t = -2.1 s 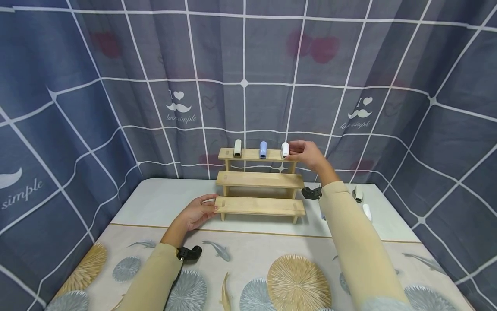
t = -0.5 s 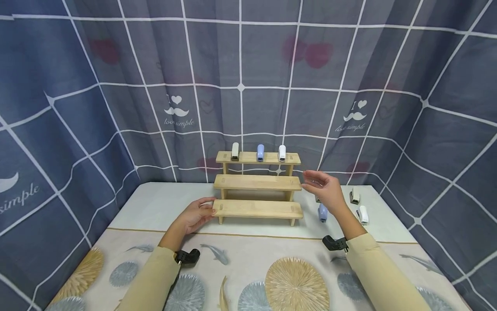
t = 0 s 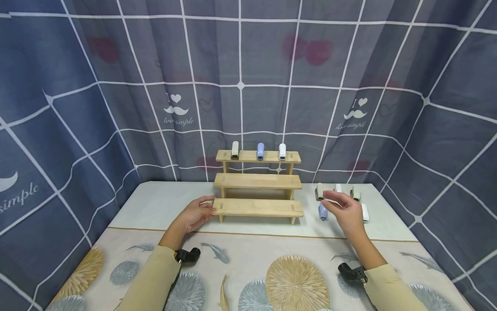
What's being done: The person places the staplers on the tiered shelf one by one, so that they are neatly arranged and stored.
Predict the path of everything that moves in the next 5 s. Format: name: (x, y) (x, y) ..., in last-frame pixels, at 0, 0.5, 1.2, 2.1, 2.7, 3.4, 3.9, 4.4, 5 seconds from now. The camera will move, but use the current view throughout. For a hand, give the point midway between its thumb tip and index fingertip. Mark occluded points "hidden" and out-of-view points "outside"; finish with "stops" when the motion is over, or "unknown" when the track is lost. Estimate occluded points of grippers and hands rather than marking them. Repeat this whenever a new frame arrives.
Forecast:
right hand: (325, 199) (342, 211) (360, 214) (369, 211) (363, 211) (363, 214) stops

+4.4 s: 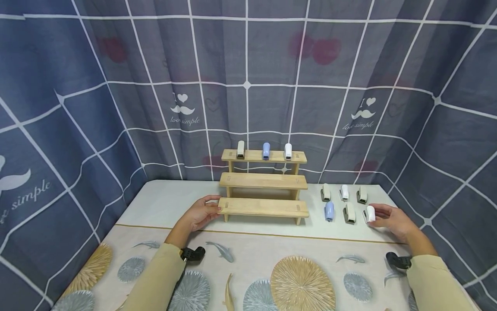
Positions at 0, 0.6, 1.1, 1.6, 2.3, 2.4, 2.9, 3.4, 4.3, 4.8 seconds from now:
white mini stapler: (370, 214) (369, 214) (370, 216) (365, 219) (362, 221) (362, 222) (350, 224) (337, 227) (312, 226) (299, 224)
right hand: (370, 218) (370, 217) (369, 220) (365, 222) (361, 223) (361, 223) (351, 226) (337, 229) (312, 228) (298, 226)

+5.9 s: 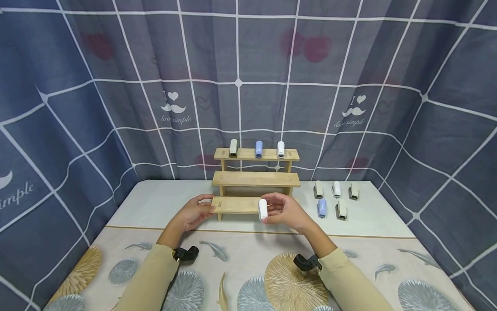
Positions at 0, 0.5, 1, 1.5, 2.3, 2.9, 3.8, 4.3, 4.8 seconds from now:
white mini stapler: (262, 209) (249, 198) (241, 182) (235, 176) (231, 173) stops
right hand: (260, 212) (246, 201) (237, 184) (230, 178) (227, 175) (228, 175) (240, 178) (265, 187) (288, 197)

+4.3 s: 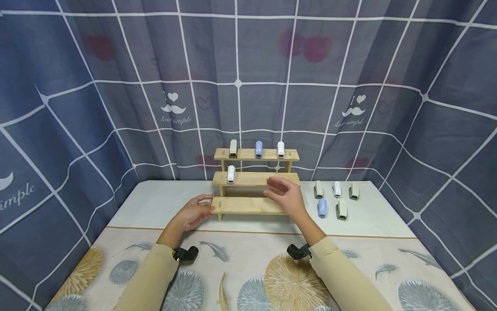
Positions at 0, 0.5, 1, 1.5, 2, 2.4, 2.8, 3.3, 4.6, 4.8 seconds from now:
right hand: (265, 187) (288, 197) (317, 200) (337, 197) (344, 199) (342, 201) (340, 204) (340, 208) stops

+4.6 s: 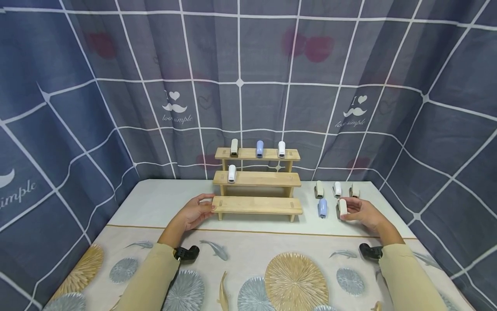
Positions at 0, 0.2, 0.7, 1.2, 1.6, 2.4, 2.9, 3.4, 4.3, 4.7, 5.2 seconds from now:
cream mini stapler: (342, 208) (341, 209) (340, 210) (340, 212) (336, 213) (320, 213) (307, 214) (297, 210) (279, 195) (271, 186) (263, 175)
right hand: (341, 211) (341, 211) (339, 213) (339, 213) (335, 214) (319, 214) (307, 215) (296, 211) (276, 196) (269, 186) (261, 176)

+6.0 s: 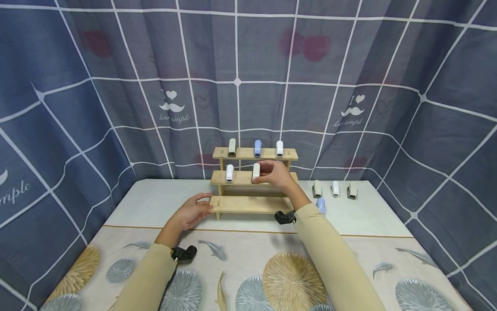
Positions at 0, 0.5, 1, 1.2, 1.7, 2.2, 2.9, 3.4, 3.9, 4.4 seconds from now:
right hand: (253, 173) (252, 173) (253, 174) (254, 174) (262, 177) (280, 186) (312, 196) (322, 199) (321, 204) (319, 205)

